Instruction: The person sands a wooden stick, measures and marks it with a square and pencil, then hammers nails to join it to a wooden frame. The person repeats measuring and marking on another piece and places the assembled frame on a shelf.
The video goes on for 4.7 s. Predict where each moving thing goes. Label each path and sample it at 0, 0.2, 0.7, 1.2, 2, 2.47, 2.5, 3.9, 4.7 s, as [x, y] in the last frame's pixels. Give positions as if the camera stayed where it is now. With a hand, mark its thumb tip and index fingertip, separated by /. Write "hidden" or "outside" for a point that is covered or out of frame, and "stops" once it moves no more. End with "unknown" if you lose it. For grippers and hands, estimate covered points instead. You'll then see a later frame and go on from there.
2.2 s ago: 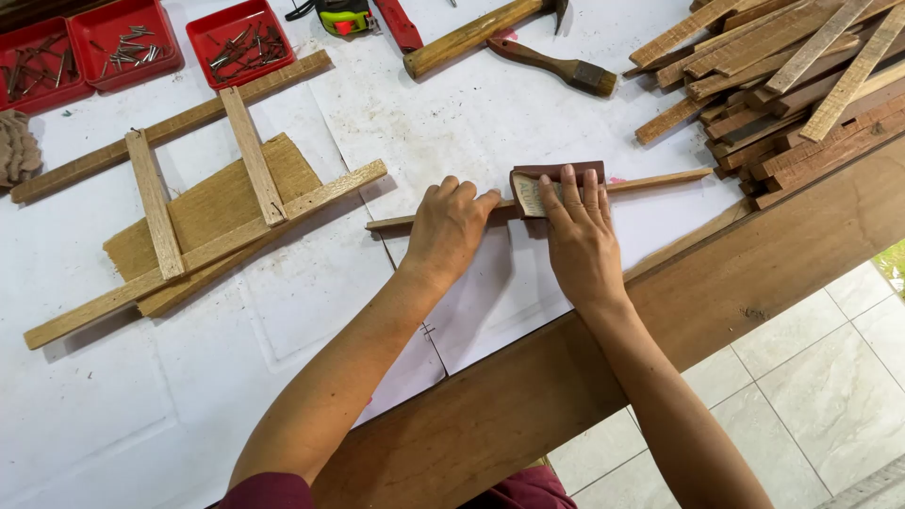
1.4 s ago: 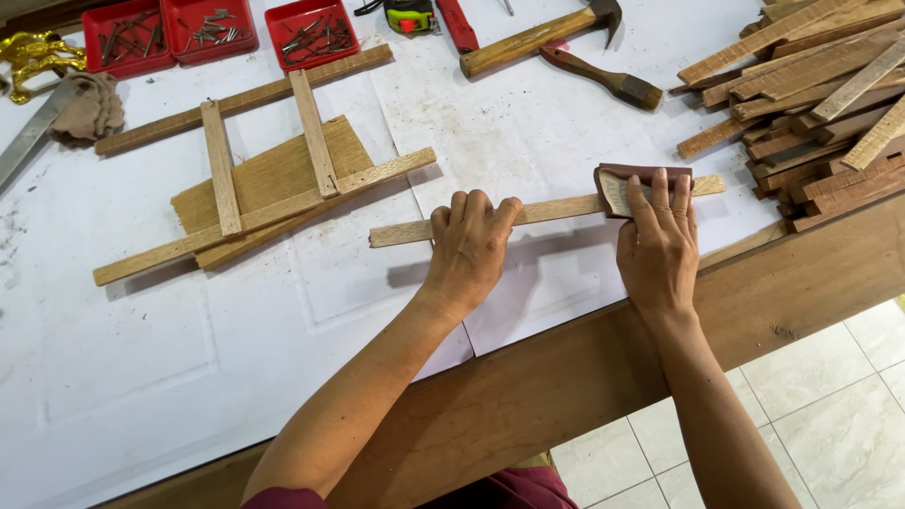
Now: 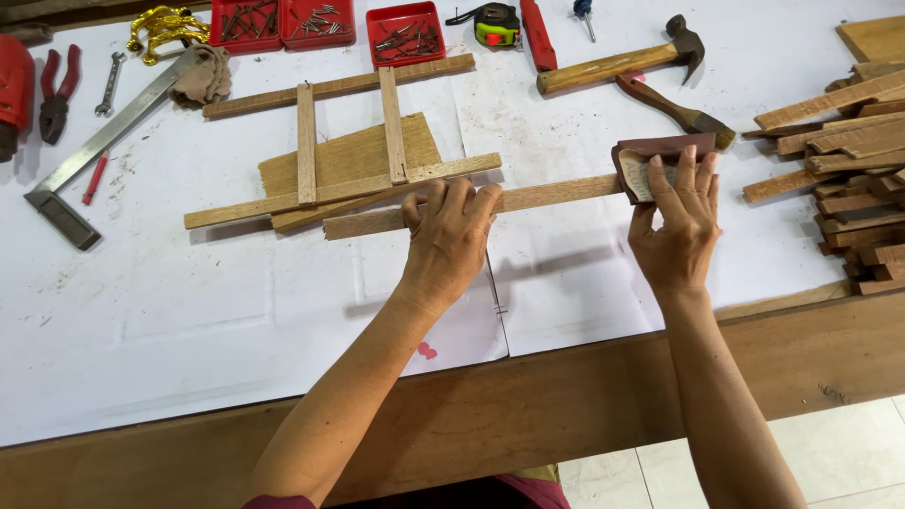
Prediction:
long wooden stick: [518, 198] [497, 193] [453, 186] [406, 196] [321, 218] [277, 222] [270, 222] [208, 211] [220, 200]
folded sandpaper: [662, 167] [613, 161] [579, 138] [492, 157] [353, 194] [309, 197] [312, 192] [232, 194] [176, 206]
left hand: [491, 216]/[499, 194] [471, 212]/[478, 188] [427, 209]/[428, 185] [384, 215]/[380, 194] [305, 243]/[295, 218] [252, 250]/[241, 225] [247, 251]/[236, 226] [178, 238]/[189, 208] [214, 235]/[197, 206]
right hand: [652, 199]/[652, 158] [608, 192]/[601, 155] [569, 171]/[566, 131] [485, 187]/[474, 155] [359, 227]/[336, 197] [317, 228]/[291, 196] [318, 226]/[292, 193] [287, 201]/[262, 150] [263, 202]/[265, 174]

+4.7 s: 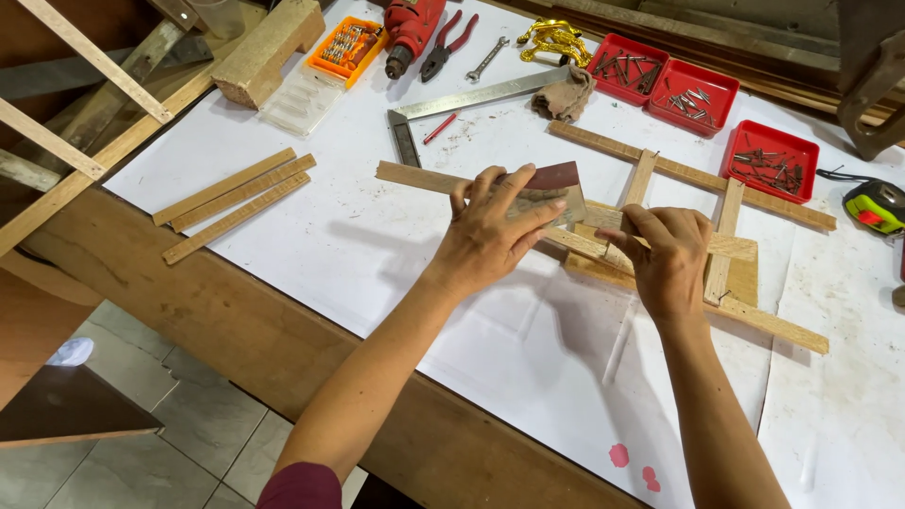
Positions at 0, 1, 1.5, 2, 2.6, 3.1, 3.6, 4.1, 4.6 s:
long wooden stick: [566, 209] [498, 202] [473, 202] [449, 201] [414, 202] [388, 204] [333, 217] [265, 221] [189, 164]
folded sandpaper: [540, 197] [459, 190] [387, 189] [304, 193] [278, 209] [251, 221] [212, 256] [150, 257] [89, 180]
left hand: [543, 235]/[562, 209] [481, 224]/[482, 199] [425, 218]/[418, 194] [354, 219]/[339, 198] [337, 230]/[319, 206] [312, 238]/[292, 215] [276, 262]/[249, 226] [199, 268]/[191, 230] [139, 205]/[122, 164]
right hand: [602, 234]/[625, 214] [525, 221]/[526, 190] [496, 216]/[494, 192] [471, 213]/[470, 191] [430, 211]/[431, 194] [401, 212]/[401, 194] [345, 223]/[332, 199] [276, 219]/[253, 199] [195, 150]/[172, 134]

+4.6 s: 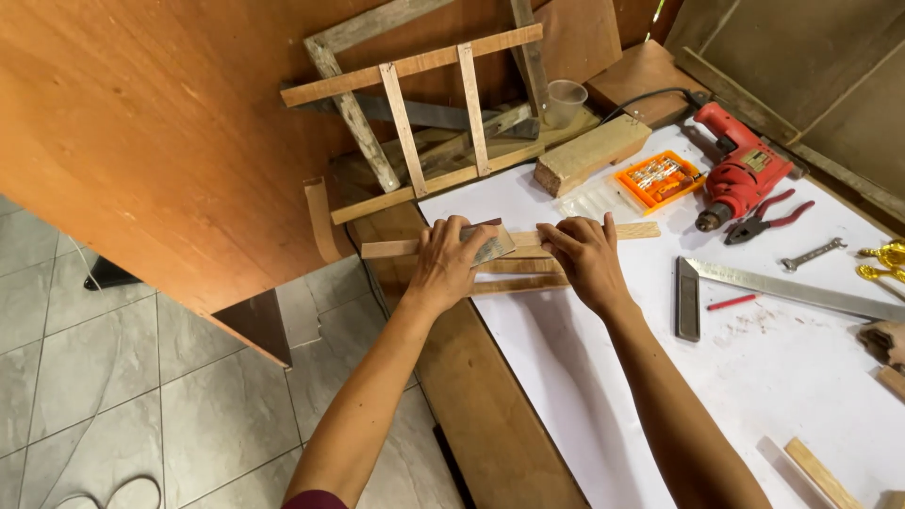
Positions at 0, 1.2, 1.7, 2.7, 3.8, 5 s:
long wooden stick: [513, 240] [492, 230] [503, 232] stops
folded sandpaper: [477, 243] [543, 236] [647, 272] [628, 279] [639, 280] [639, 280]
left hand: [473, 262]/[492, 232] [545, 256]/[561, 220] [661, 301]/[676, 265] [687, 311]/[707, 282] outside outside
right hand: [547, 248]/[539, 228] [575, 255]/[578, 212] [679, 298]/[692, 252] [699, 322]/[715, 284] outside outside

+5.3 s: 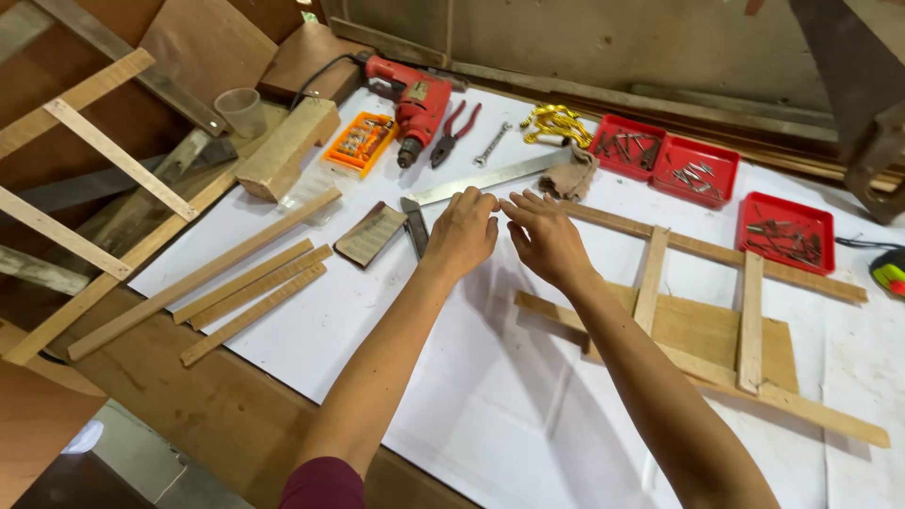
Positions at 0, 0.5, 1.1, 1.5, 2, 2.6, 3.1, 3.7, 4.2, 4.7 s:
metal try square: [485, 180] [473, 180] [495, 161] [571, 192] [647, 332] [600, 343] [555, 321] [530, 309] stops
left hand: [492, 222]/[494, 208] [428, 204]/[443, 185] [440, 193]/[453, 161] [508, 225]/[522, 189] [592, 356]/[606, 324] [560, 355]/[577, 325] [528, 336]/[544, 307] [521, 325]/[537, 304] stops
right hand: [514, 226]/[502, 205] [465, 196]/[452, 174] [485, 181]/[467, 156] [552, 218]/[536, 183] [645, 360]/[635, 321] [680, 381]/[685, 350] [661, 360]/[643, 336] [616, 379]/[611, 348] [636, 361]/[656, 343] [629, 358]/[642, 341]

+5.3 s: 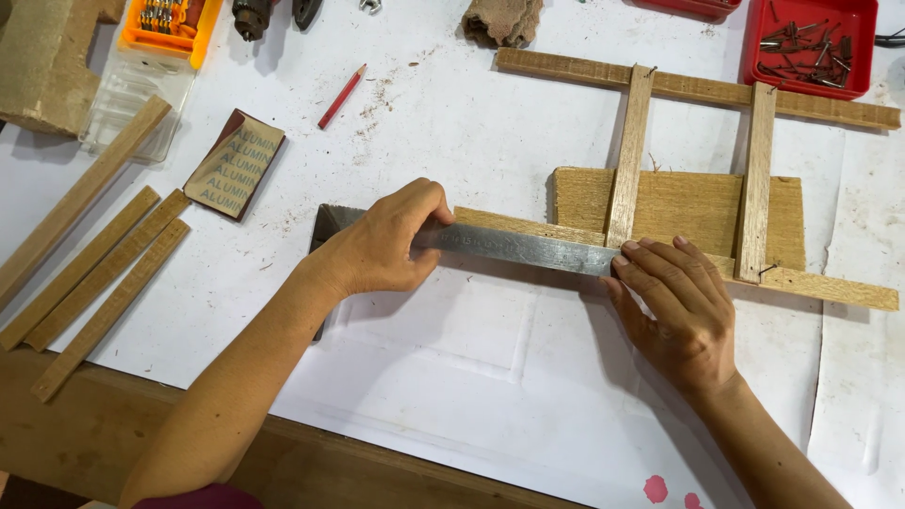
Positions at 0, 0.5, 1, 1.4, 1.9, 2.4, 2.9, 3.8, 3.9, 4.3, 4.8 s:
metal try square: [470, 240] [470, 238] [469, 238] [469, 237] [465, 233] [459, 234] [451, 233] [447, 235] [448, 237] [466, 264] [502, 334]
left hand: [433, 251]/[441, 226] [448, 265]/[453, 213] [447, 262]/[454, 214] [448, 261]/[456, 210] [448, 259]/[454, 215] [438, 258]/[446, 210] [430, 257]/[443, 211] [430, 260]/[440, 224] [430, 261]/[440, 226] [449, 286]/[456, 249] [480, 345]/[482, 301]
right hand: [608, 277]/[617, 264] [606, 276]/[615, 265] [605, 276]/[615, 266] [606, 277]/[615, 266] [609, 274]/[617, 268] [606, 275]/[615, 272] [600, 277]/[605, 266] [600, 272]/[602, 270] [600, 275]/[606, 273] [594, 297]/[606, 293] [566, 340]/[560, 324]

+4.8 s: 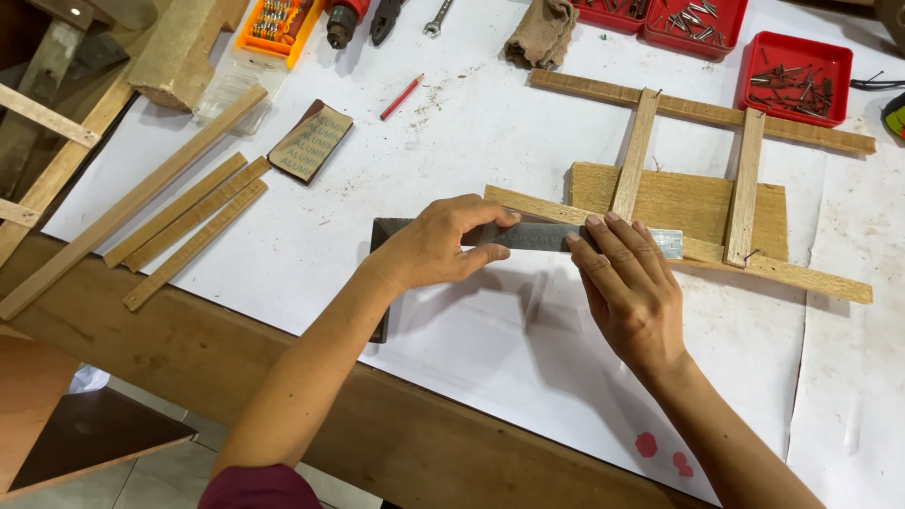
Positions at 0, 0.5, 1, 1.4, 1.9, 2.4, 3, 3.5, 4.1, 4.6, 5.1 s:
metal try square: [526, 236] [509, 229] [436, 125] [412, 69] [406, 71] [402, 79] [403, 72] stops
left hand: [507, 258]/[512, 224] [493, 250]/[494, 217] [430, 145]/[427, 113] [410, 89]/[404, 62] [402, 87]/[396, 66] [402, 97]/[396, 72] [460, 104]/[465, 80] [636, 159]/[640, 143] [775, 127]/[776, 112] [749, 58]/[763, 55] [735, 62]/[751, 56]
right hand: [577, 254]/[573, 234] [552, 246]/[512, 221] [485, 136]/[432, 111] [454, 77]/[410, 61] [428, 79]/[398, 61] [418, 90]/[399, 68] [477, 111]/[465, 76] [656, 178]/[649, 140] [817, 144]/[804, 112] [815, 75]/[790, 47] [792, 85]/[776, 65]

